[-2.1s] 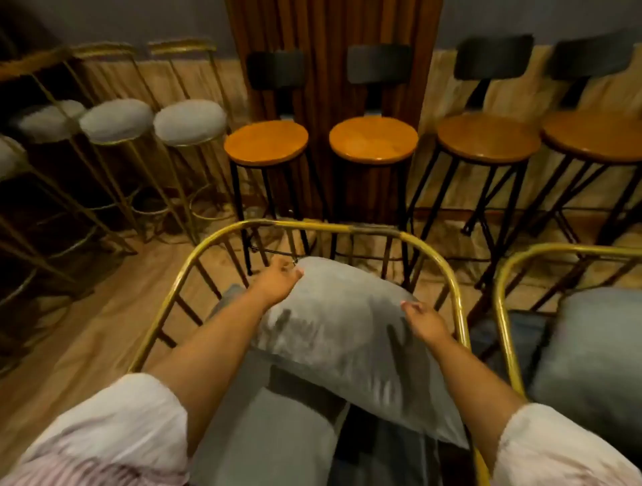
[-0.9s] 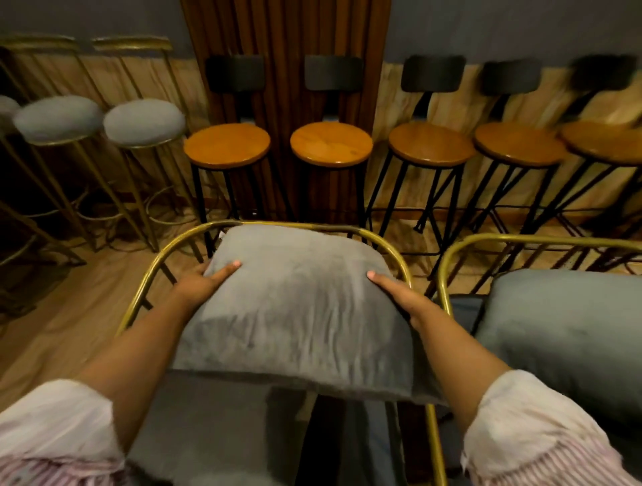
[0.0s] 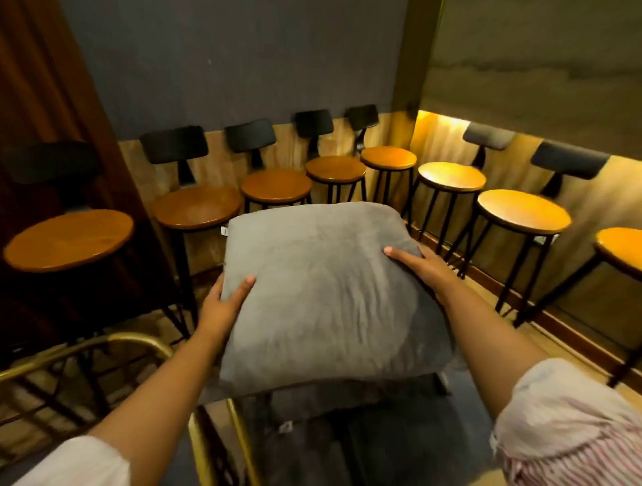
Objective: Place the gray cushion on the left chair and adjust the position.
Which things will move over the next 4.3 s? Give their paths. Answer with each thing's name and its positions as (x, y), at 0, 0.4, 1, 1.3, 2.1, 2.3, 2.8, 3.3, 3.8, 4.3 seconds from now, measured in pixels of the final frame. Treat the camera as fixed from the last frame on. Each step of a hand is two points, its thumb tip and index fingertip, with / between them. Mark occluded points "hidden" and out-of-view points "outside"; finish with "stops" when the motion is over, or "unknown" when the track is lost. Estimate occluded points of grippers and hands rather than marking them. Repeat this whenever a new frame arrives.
gray velvet cushion: (326, 293) (383, 303) (377, 304) (378, 294) (355, 273) stops
left hand: (253, 278)/(241, 269) (385, 297)/(349, 275) (377, 305)/(347, 278) (355, 313)/(331, 290) outside outside outside outside outside outside
right hand: (384, 246)/(397, 242) (398, 279)/(413, 262) (395, 281)/(410, 263) (381, 283)/(390, 266) outside outside outside outside outside outside

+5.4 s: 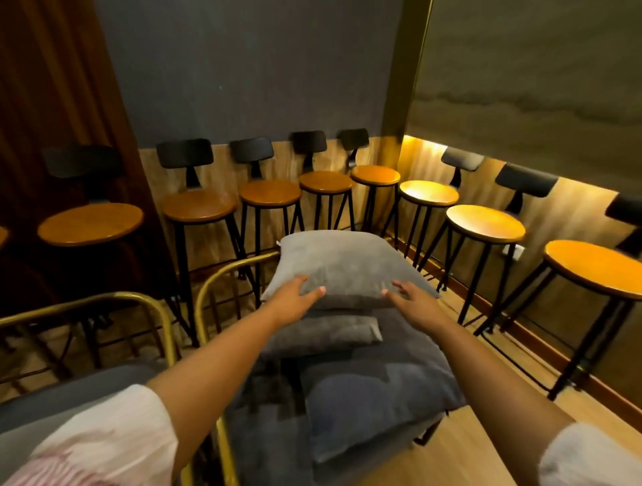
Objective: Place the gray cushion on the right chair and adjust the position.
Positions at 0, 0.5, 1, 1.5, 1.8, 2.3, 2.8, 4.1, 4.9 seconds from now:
gray velvet cushion: (343, 269) (343, 269) (332, 310) (337, 302) (323, 280) (220, 334) (0, 441) (31, 349) (28, 353)
left hand: (325, 287)/(309, 273) (320, 232)/(301, 232) (307, 234)/(283, 247) (307, 234)/(284, 243) (285, 223)/(257, 230) (115, 299)/(69, 312) outside outside outside
right hand: (383, 289)/(392, 282) (395, 243)/(405, 244) (376, 234)/(387, 250) (383, 235)/(388, 249) (379, 217)/(384, 224) (272, 255)/(288, 248) (34, 339)/(78, 319) (61, 351)/(109, 301) (56, 338)/(85, 316)

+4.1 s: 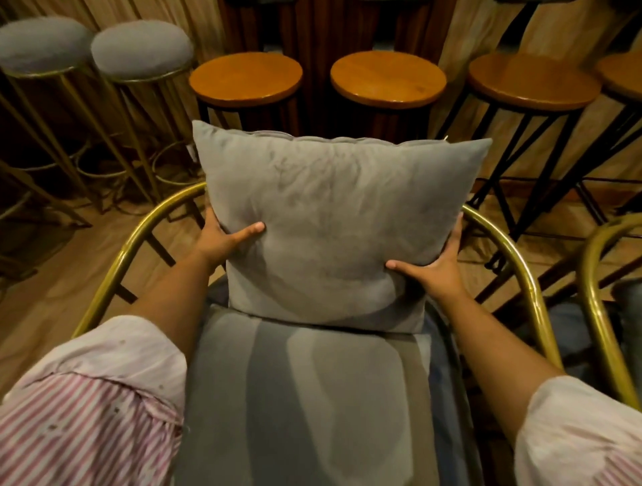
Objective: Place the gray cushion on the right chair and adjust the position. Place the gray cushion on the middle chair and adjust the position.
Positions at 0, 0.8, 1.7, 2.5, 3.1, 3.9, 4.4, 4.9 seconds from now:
gray velvet cushion: (331, 230) (350, 217) stops
gray cushion with small dark mark: outside outside outside outside outside outside outside (320, 458)
left hand: (262, 223)/(217, 198) (317, 268)/(295, 239) outside outside outside unknown
right hand: (388, 264)/(458, 212) (468, 280)/(489, 246) outside outside outside unknown

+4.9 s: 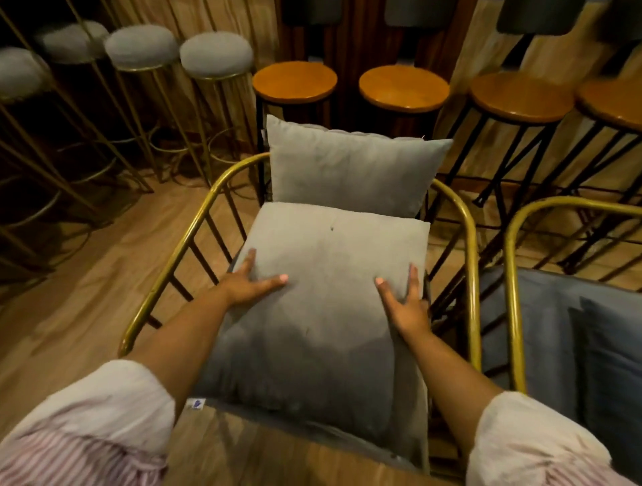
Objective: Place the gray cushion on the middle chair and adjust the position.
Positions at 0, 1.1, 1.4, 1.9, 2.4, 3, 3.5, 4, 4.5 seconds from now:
gray cushion with small dark mark: (323, 321) (315, 289) (315, 289) (315, 289) (315, 289) (315, 289) (315, 289) (315, 289) (322, 321)
blue-gray cushion: (614, 371) (614, 371) (614, 371) (620, 439) (631, 433) (602, 424) (623, 392) stops
left hand: (285, 275)/(247, 246) outside/(618, 312) outside outside/(604, 385) outside/(623, 376) outside/(551, 381) outside/(606, 384) (418, 322)/(383, 307) (269, 262)/(240, 260)
right hand: (382, 279)/(417, 265) outside outside outside outside outside outside (456, 320)/(455, 308) (378, 278)/(423, 270)

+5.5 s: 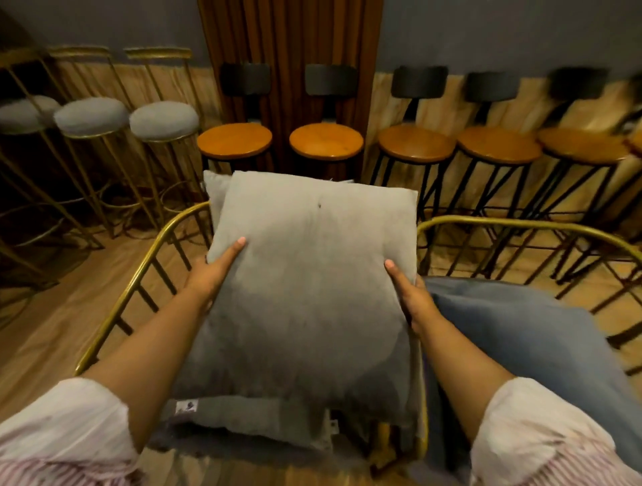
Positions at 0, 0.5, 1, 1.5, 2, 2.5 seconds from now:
gray cushion with small dark mark: (311, 296) (500, 310) (554, 279) (533, 206) (505, 239) (498, 243)
left hand: (243, 234)/(219, 249) (487, 249)/(427, 268) (556, 222)/(501, 237) (523, 186)/(478, 188) (481, 240)/(453, 232) (478, 243)/(449, 238)
right hand: (385, 257)/(399, 264) outside outside (627, 200)/(629, 206) (578, 246)/(591, 244) (571, 257)/(587, 254)

